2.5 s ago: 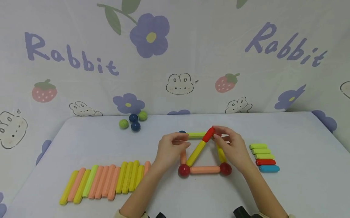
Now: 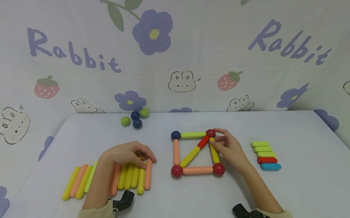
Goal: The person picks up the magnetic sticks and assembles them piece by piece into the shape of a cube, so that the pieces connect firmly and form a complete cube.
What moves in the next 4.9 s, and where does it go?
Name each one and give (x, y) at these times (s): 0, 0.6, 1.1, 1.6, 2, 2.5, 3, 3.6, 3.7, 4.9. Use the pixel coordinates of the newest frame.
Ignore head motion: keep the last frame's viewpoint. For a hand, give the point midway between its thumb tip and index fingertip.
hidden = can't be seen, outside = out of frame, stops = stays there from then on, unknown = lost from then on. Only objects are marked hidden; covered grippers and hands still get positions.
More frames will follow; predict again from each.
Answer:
long peach magnetic stick: (148, 174) (157, 166) (159, 154) (160, 130) (169, 124) (176, 124) stops
dark blue magnetic ball: (137, 124) (137, 124) (137, 124) (137, 124) (137, 124) (137, 124) (137, 124) (137, 123) (138, 124) (166, 108)
left hand: (157, 159) (159, 156) (160, 145) (162, 121) (170, 116) (180, 115) (170, 111) (146, 119) (146, 120) (172, 107)

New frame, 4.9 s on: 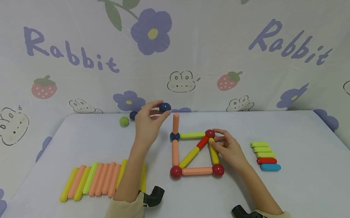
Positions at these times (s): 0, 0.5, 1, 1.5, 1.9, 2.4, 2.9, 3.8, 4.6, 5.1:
square frame of magnetic sticks and balls: (195, 153) (195, 153) (195, 153) (194, 154) (195, 153) (193, 145) stops
joined yellow and red stick: (194, 152) (194, 152) (194, 152) (194, 154) (194, 152) (193, 145) stops
long peach magnetic stick: (176, 124) (176, 124) (176, 124) (176, 125) (184, 121) (194, 113) stops
dark blue magnetic ball: (165, 108) (175, 110) (175, 110) (176, 110) (186, 107) (197, 100) stops
long yellow magnetic stick: (143, 178) (143, 178) (143, 178) (143, 178) (143, 178) (143, 178) (143, 178) (152, 173) (167, 134) (167, 135)
left hand: (171, 107) (180, 109) (174, 113) (181, 159) (177, 157) (170, 139) (152, 156) (161, 157) (172, 127) (150, 109)

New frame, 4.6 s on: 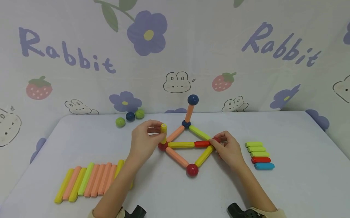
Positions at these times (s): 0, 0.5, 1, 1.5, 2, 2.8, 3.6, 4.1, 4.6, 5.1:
green magnetic ball: (120, 122) (120, 122) (120, 122) (121, 124) (123, 121) (150, 115) (163, 122) stops
left hand: (168, 127) (147, 109) (132, 115) (131, 121) (134, 118) (158, 114) (169, 120) (154, 129) (144, 147) (147, 155)

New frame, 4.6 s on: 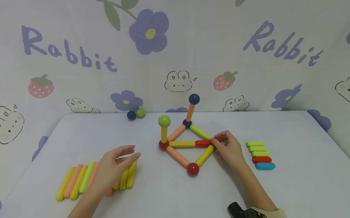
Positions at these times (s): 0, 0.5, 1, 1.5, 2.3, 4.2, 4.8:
long yellow magnetic stick: (132, 174) (135, 174) (144, 177) (147, 171) (139, 121) (179, 105) (181, 109)
left hand: (145, 146) (147, 154) (156, 168) (157, 162) (146, 109) (185, 103) (187, 108)

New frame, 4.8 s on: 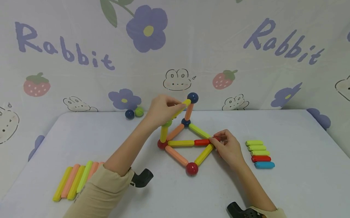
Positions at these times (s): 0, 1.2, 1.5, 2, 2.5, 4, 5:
long yellow magnetic stick: (122, 173) (122, 173) (122, 173) (122, 173) (128, 176) (159, 170) (182, 144)
short lime magnetic stick: (254, 143) (254, 143) (254, 143) (254, 143) (254, 143) (249, 137) (230, 130)
left hand: (187, 107) (161, 112) (145, 126) (136, 152) (142, 159) (172, 160) (189, 139)
right hand: (212, 135) (213, 135) (220, 131) (241, 126) (248, 133) (244, 132) (223, 127)

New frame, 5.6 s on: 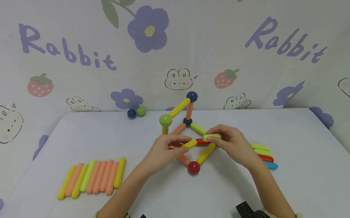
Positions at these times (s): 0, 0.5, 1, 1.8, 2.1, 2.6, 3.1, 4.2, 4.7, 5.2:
long yellow magnetic stick: (186, 147) (186, 149) (184, 148) (186, 150) (186, 150) (192, 140) (182, 130) (176, 129) stops
short lime magnetic stick: (212, 137) (207, 141) (212, 141) (205, 134) (206, 132) (213, 126) (200, 117) (189, 113) (187, 111) (186, 110)
left hand: (192, 140) (193, 142) (192, 141) (194, 141) (192, 140) (173, 121) (169, 119) stops
right hand: (207, 134) (202, 138) (203, 137) (205, 126) (207, 125) (214, 119) (203, 112) (195, 107) (192, 110) (190, 110)

